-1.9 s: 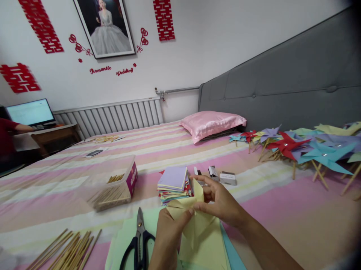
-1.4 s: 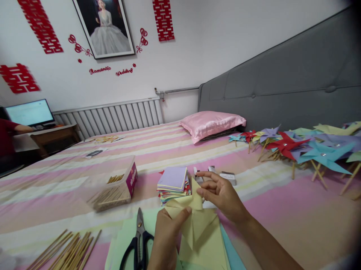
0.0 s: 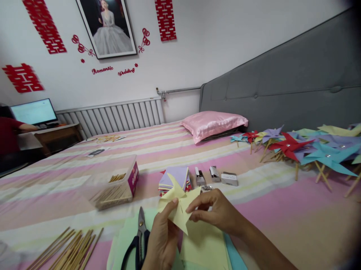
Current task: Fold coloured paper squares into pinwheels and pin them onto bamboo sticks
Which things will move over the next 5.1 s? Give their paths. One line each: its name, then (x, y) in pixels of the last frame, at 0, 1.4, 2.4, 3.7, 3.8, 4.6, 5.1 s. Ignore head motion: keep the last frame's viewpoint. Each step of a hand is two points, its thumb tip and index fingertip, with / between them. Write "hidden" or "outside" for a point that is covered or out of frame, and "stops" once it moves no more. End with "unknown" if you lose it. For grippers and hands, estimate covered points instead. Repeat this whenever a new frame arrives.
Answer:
yellow paper pinwheel: (180, 202) (184, 199) (184, 197) (193, 208) (193, 206) (191, 206) (179, 200)
left hand: (179, 199)/(178, 192) (187, 199)/(186, 193) (185, 197)/(185, 190) (199, 208)/(197, 210) (197, 207)/(196, 210) (193, 205)/(192, 210) (179, 199)/(178, 198)
right hand: (190, 217)/(186, 213) (190, 199)/(198, 204) (189, 198)/(196, 177) (196, 207)/(192, 181) (196, 204)/(193, 181) (203, 183)/(204, 173) (197, 215)/(186, 207)

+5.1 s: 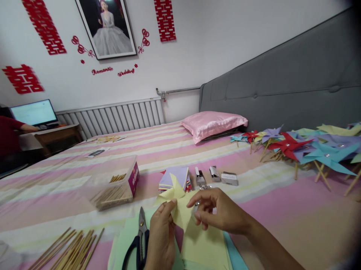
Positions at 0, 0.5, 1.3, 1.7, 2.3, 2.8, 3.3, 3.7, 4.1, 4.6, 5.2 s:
left hand: (179, 198)/(178, 198) (179, 199)/(180, 198) (185, 199)/(183, 198) (188, 199)/(187, 198) (189, 199)/(188, 198) (181, 200)/(179, 200) stops
right hand: (197, 215)/(186, 206) (189, 221)/(185, 218) (187, 201)/(188, 205) (189, 199)/(191, 204) (189, 201)/(191, 208) (207, 193)/(203, 190) (207, 204)/(202, 205) (207, 199)/(203, 200) (214, 195)/(209, 198) (211, 198)/(206, 202) (210, 199)/(207, 202)

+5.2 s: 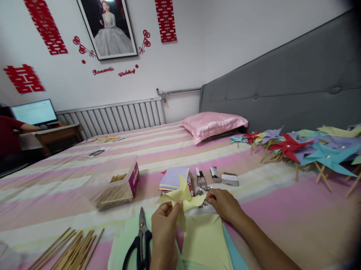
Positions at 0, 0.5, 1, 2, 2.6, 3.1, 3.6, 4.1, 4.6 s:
left hand: (183, 200)/(181, 202) (183, 200)/(181, 202) (184, 201)/(182, 202) (184, 200)/(182, 203) (188, 201)/(185, 203) (191, 203)/(189, 203) (190, 201)/(192, 200) (193, 202)/(194, 200) (196, 206)/(195, 199)
right hand: (211, 199)/(208, 203) (214, 197)/(208, 200) (214, 197)/(210, 200) (217, 200)/(211, 203) (196, 200)/(193, 203) (194, 204)/(191, 205) (195, 204)/(192, 206) stops

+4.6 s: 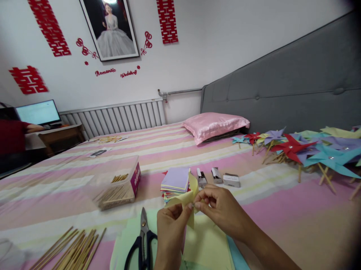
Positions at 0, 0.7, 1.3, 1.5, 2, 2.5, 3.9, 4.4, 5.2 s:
yellow paper pinwheel: (189, 200) (188, 201) (189, 201) (191, 202) (191, 202) (193, 204) (202, 188) (201, 189) (201, 201)
left hand: (198, 206)/(196, 199) (195, 202)/(194, 203) (194, 202)/(194, 202) (194, 202)/(193, 204) (194, 202)/(192, 202) (196, 205)/(194, 200) (147, 206)/(147, 205) unknown
right hand: (198, 204)/(196, 207) (196, 203)/(196, 202) (195, 203)/(190, 183) (195, 204)/(185, 195) (194, 204)/(184, 194) (194, 205)/(185, 197) (202, 189)/(199, 186) (201, 191)/(199, 189) (198, 204)/(196, 203)

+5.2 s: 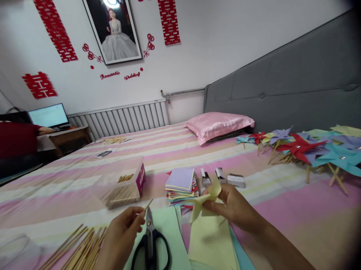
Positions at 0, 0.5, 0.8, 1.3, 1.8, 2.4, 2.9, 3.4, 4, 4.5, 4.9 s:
yellow paper pinwheel: (205, 201) (196, 236) (194, 232) (193, 229) (192, 228) (191, 229) (192, 230) stops
bamboo stick: (139, 215) (173, 218) (178, 222) (179, 224) (179, 224) (179, 224) (179, 225) stops
left hand: (146, 211)/(146, 213) (175, 221)/(182, 213) (178, 226)/(186, 221) (181, 226)/(187, 221) (182, 226)/(188, 221) (183, 227)/(188, 219) (184, 226)/(190, 220) stops
right hand: (203, 203)/(200, 202) (201, 224)/(195, 227) (199, 225)/(195, 227) (201, 227)/(195, 225) (198, 226)/(194, 225) (199, 226)/(195, 225) (198, 225)/(195, 225) (199, 224)/(195, 226) (200, 224)/(197, 226) stops

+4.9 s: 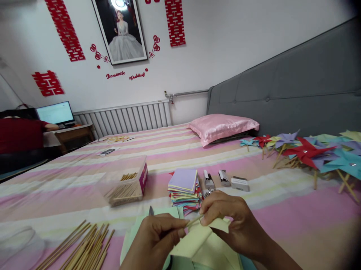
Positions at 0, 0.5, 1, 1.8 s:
yellow paper pinwheel: (199, 232) (199, 227) (206, 197) (196, 173)
silver thumbtack: hidden hidden (207, 198) (196, 173)
bamboo stick: (187, 226) (189, 225) (184, 216) (199, 222)
left hand: (191, 228)/(196, 219) (191, 230)/(204, 225) (185, 218)/(189, 230) (203, 205)/(206, 210)
right hand: (206, 227)/(204, 228) (207, 219)/(207, 222) (212, 193)/(211, 184) (215, 182)/(213, 197)

